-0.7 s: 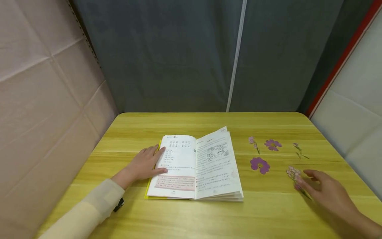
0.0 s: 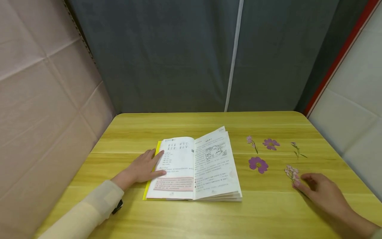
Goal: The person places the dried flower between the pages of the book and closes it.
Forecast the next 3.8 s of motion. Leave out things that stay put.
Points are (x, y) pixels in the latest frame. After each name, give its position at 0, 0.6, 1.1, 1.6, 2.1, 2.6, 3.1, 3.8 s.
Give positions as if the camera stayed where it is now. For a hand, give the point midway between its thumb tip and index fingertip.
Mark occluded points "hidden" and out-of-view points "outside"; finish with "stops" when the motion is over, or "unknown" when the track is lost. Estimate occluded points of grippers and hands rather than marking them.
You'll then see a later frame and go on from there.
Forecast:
dried pink blossom cluster sprig: (295, 179) (295, 177) (298, 176) (297, 173) (286, 166) (267, 150) (243, 140) (220, 138)
right hand: (300, 182) (299, 184) (301, 184) (300, 180) (287, 169) (268, 155) (244, 145) (219, 144)

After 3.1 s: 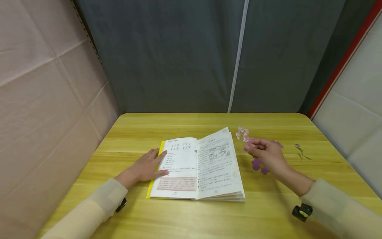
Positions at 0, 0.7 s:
dried pink blossom cluster sprig: (247, 140) (223, 138)
right hand: (248, 146) (222, 145)

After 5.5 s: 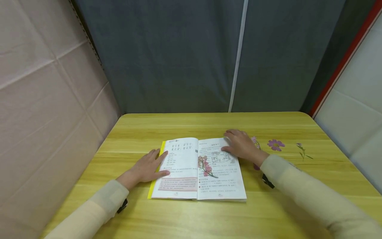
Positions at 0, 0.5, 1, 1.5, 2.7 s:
right hand: (223, 143) (225, 145) (225, 146) (224, 145) (223, 133)

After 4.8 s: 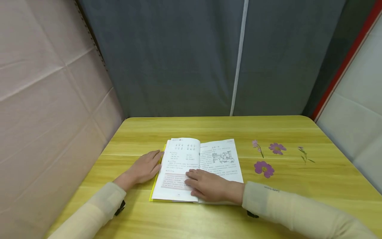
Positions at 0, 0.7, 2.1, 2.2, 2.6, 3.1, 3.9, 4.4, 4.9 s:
left hand: (161, 159) (171, 164) (171, 164) unknown
right hand: (187, 189) (187, 191) (221, 164) (229, 161) (257, 150) (291, 144) (307, 151) stops

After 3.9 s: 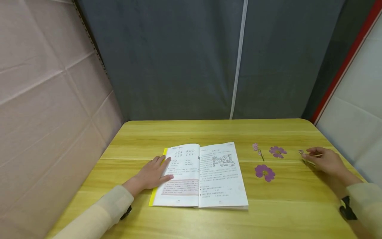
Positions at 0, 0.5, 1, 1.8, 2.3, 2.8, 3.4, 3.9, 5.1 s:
small purple flower with leafy stem: (305, 157) (305, 157) (304, 156) (303, 157) (303, 154) (300, 151) (285, 149) (268, 150) (221, 156)
right hand: (308, 154) (307, 155) (306, 156) (307, 157) (308, 155) (303, 151) (284, 147) (267, 148) (220, 153)

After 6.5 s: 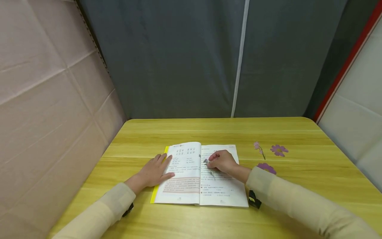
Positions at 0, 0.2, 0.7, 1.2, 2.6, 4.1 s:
right hand: (209, 165) (209, 165) (212, 161) (221, 148) (227, 150) (217, 134)

